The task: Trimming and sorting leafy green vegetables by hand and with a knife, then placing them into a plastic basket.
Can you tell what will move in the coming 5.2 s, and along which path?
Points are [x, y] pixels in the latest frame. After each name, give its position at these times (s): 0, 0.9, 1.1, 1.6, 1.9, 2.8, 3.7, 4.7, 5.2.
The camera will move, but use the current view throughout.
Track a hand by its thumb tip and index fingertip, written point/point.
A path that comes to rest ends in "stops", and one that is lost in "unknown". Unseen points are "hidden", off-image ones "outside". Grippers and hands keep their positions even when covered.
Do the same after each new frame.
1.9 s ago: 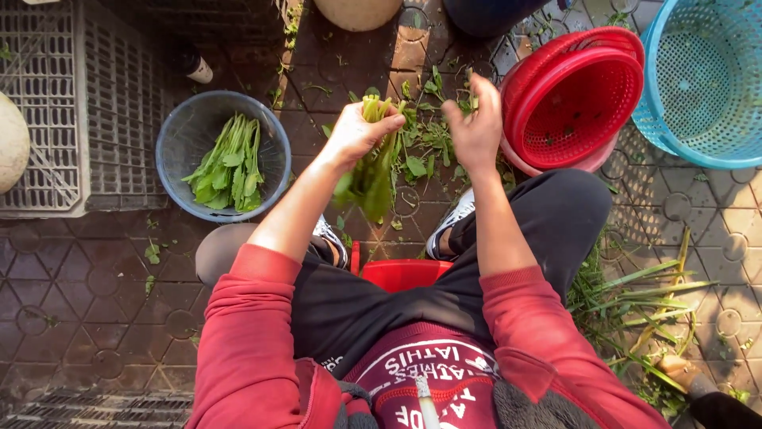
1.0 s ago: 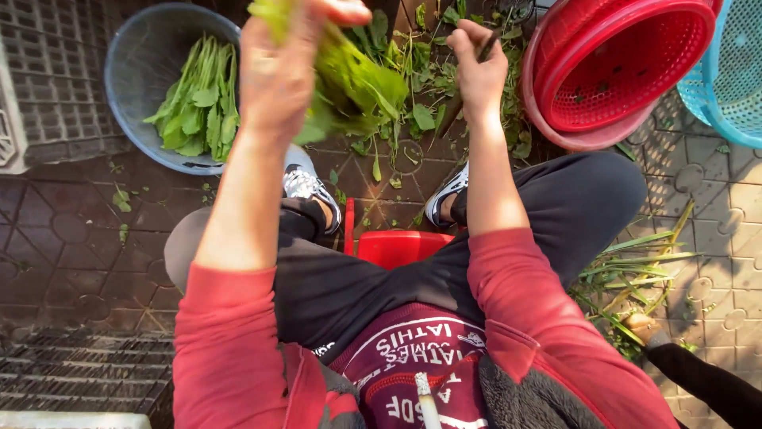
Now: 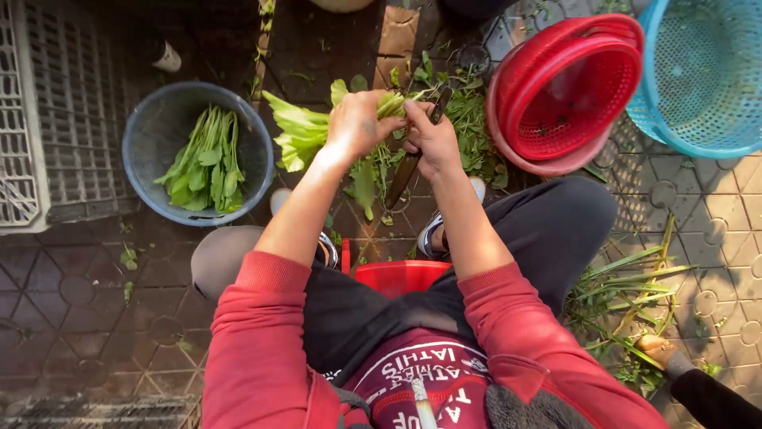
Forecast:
dark-bladed knife: [417, 149] [447, 162] [432, 160] [411, 160] [435, 145] [435, 50] [483, 114] [468, 100] hidden
large bunch of leafy greens: [339, 125] [374, 175] [384, 175] [363, 175] [367, 173] [364, 98] [186, 167] [223, 162] [199, 156]
left hand: [402, 120]/[396, 105] [410, 139]/[405, 139] [410, 132]/[404, 130] [375, 127]/[374, 120] [384, 135]/[388, 141] [397, 108]/[368, 60] [192, 165]/[173, 152] [217, 143]/[200, 126] [226, 200]/[195, 179]
right hand: [408, 102]/[409, 111] [436, 125]/[456, 116] [403, 155]/[411, 142] [379, 157]/[380, 148] [404, 131]/[403, 122] [400, 28]/[406, 28] [482, 40]/[474, 40] [445, 76]/[442, 68] [392, 154]/[402, 157]

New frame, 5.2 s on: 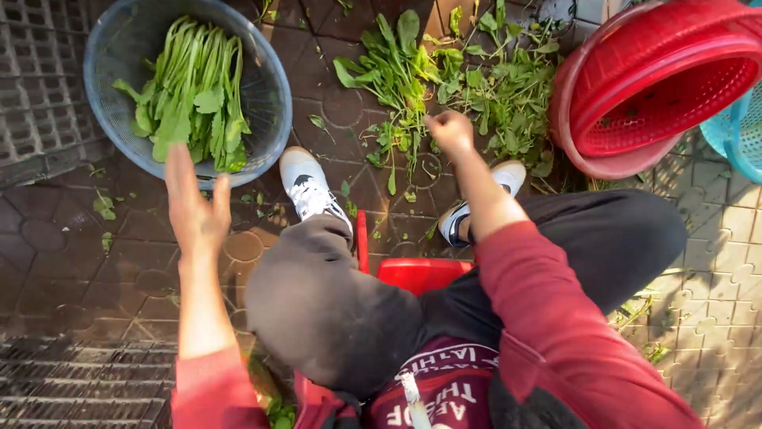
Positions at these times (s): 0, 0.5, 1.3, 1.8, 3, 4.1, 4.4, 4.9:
dark-bladed knife: hidden hidden [488, 191] [440, 167] hidden [472, 116] [529, 137] [454, 180]
small bunch of leafy greens: hidden hidden [405, 138] [334, 139] [267, 204] [313, 114] [390, 113] [384, 123]
left hand: [222, 174]/[182, 145] [181, 201]/[127, 171] [474, 122]/[469, 129] [390, 117]/[393, 112] [229, 151]/[275, 102] [421, 116]/[409, 113] [463, 114]/[460, 113] [458, 128]/[455, 122]
right hand: [420, 121]/[429, 124] [449, 98]/[454, 95] [509, 125]/[500, 101] [471, 116]/[468, 118] [476, 88]/[479, 78] [437, 124]/[438, 118] [517, 121]/[501, 103] [477, 107]/[462, 105]

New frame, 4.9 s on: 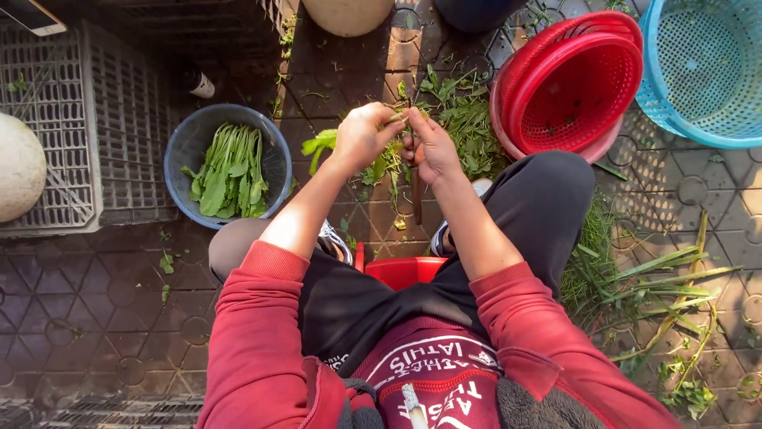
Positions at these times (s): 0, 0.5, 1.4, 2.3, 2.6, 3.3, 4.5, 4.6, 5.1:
dark-bladed knife: [416, 173] [426, 182] [410, 165] hidden hidden [437, 146] [441, 138] [427, 136] [418, 156]
small bunch of leafy greens: [348, 136] [374, 151] [365, 147] [262, 65] [195, 48] [324, 116] [375, 146] [367, 149] [350, 142]
left hand: [402, 127]/[399, 125] [405, 116]/[406, 110] [354, 94]/[371, 96] [238, 35]/[277, 49] [164, 29]/[201, 36] [390, 128]/[379, 126] [398, 113]/[398, 130] [399, 119]/[397, 136] [388, 131]/[387, 135]
right hand: [411, 109]/[405, 115] [402, 131]/[405, 118] [387, 125]/[389, 118] [398, 139]/[398, 136] [380, 164]/[386, 158] [419, 111]/[416, 116] [431, 93]/[429, 74] [414, 97]/[410, 77] [396, 122]/[397, 117]

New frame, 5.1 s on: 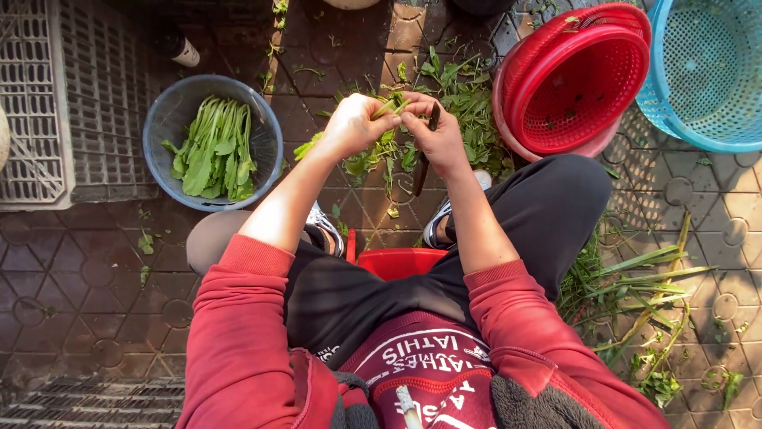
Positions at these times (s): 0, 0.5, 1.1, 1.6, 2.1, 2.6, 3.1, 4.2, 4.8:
dark-bladed knife: [426, 150] [411, 172] [402, 175] [414, 164] [428, 153] [443, 141] [442, 138] [411, 165] [414, 181]
small bunch of leafy greens: [355, 131] [370, 138] [368, 149] [254, 51] [222, 45] [326, 107] [348, 126] [366, 147] [266, 71]
left hand: [395, 121]/[393, 125] [394, 98]/[396, 102] [368, 103]/[388, 105] [232, 14]/[262, 29] outside/[231, 4] [396, 129]/[396, 109] [393, 115]/[387, 126] [377, 100]/[388, 99] [245, 25]/[278, 45]
right hand: [406, 113]/[406, 107] [387, 121]/[400, 108] [387, 133]/[383, 135] [405, 137]/[404, 133] [379, 134]/[382, 134] [409, 120]/[413, 120] [464, 100]/[434, 105] [390, 132]/[391, 126] [416, 129]/[418, 134]

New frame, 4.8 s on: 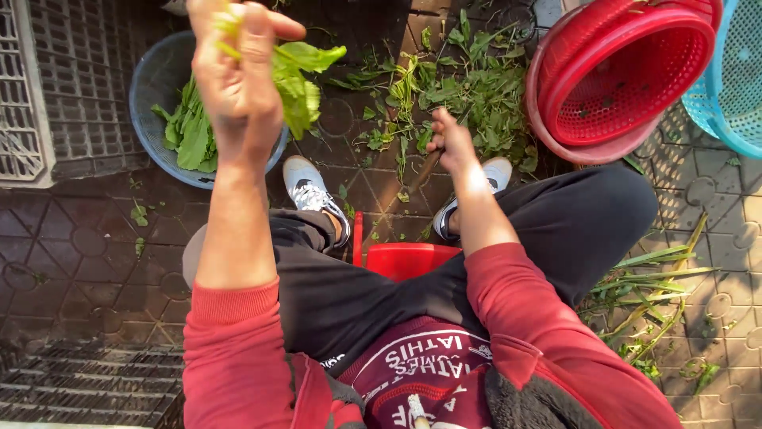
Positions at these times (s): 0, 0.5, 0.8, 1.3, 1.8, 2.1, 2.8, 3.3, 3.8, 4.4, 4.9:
dark-bladed knife: [429, 164] [429, 121] [429, 92] [497, 141] [446, 140] [444, 147] [458, 133] [463, 139] [467, 95] [475, 97] [485, 98]
small bunch of leafy greens: [280, 69] [187, 43] [246, 63] [341, 80] [359, 103] [356, 93] [389, 105] [382, 106] [384, 112] [389, 137] [387, 141]
left hand: [255, 12]/[296, 31] outside [328, 27]/[329, 10] [401, 79]/[394, 68] [398, 95]/[397, 86] [411, 73]/[411, 67] [438, 87]/[436, 83] [417, 46]/[412, 42] [411, 47]/[407, 43] [396, 63]/[414, 48] [411, 89]/[428, 105]
right hand: [436, 107]/[437, 112] [401, 105]/[406, 100] [405, 85]/[406, 88] [467, 88]/[479, 71] [463, 78]/[445, 54] [452, 82]/[438, 62] [457, 80]/[462, 64] [442, 90]/[470, 53] [444, 89]/[466, 67] [396, 100]/[398, 88] [436, 86]/[438, 63]

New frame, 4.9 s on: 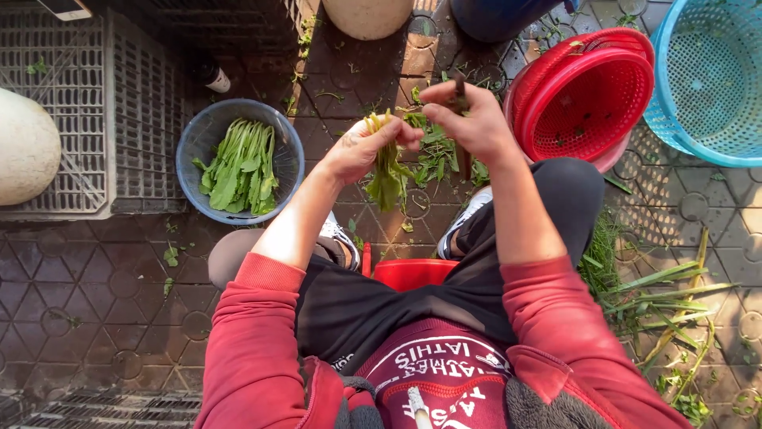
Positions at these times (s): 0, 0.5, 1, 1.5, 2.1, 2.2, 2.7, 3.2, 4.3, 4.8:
dark-bladed knife: [461, 125] [432, 126] [426, 133] [458, 80] [472, 95] [494, 103] [483, 110] [516, 109] [535, 210] [553, 187]
small bunch of leafy greens: [385, 161] [388, 181] [384, 195] [364, 106] [231, 180] [239, 178] [244, 176] [242, 161] stops
stack of red plastic colanders: [580, 104] [580, 104] [580, 104] [580, 104] [580, 104] [580, 104] [580, 104] [580, 104] [573, 134] [592, 110]
left hand: [401, 121]/[416, 134] [426, 160]/[427, 187] [427, 185]/[422, 198] [410, 99]/[398, 81] [243, 163]/[240, 171] [255, 161]/[249, 163] [275, 152]/[253, 137] [263, 145]/[256, 144] [242, 294]/[235, 277] [337, 270]/[331, 247]
right hand: [421, 120]/[420, 102] [415, 159]/[397, 136] [409, 165]/[402, 154] [422, 66]/[423, 61] [445, 70]/[439, 58] [474, 73]/[466, 62] [472, 86]/[460, 78] [532, 37]/[506, 42] [561, 176]/[543, 186] [604, 148]/[570, 155]

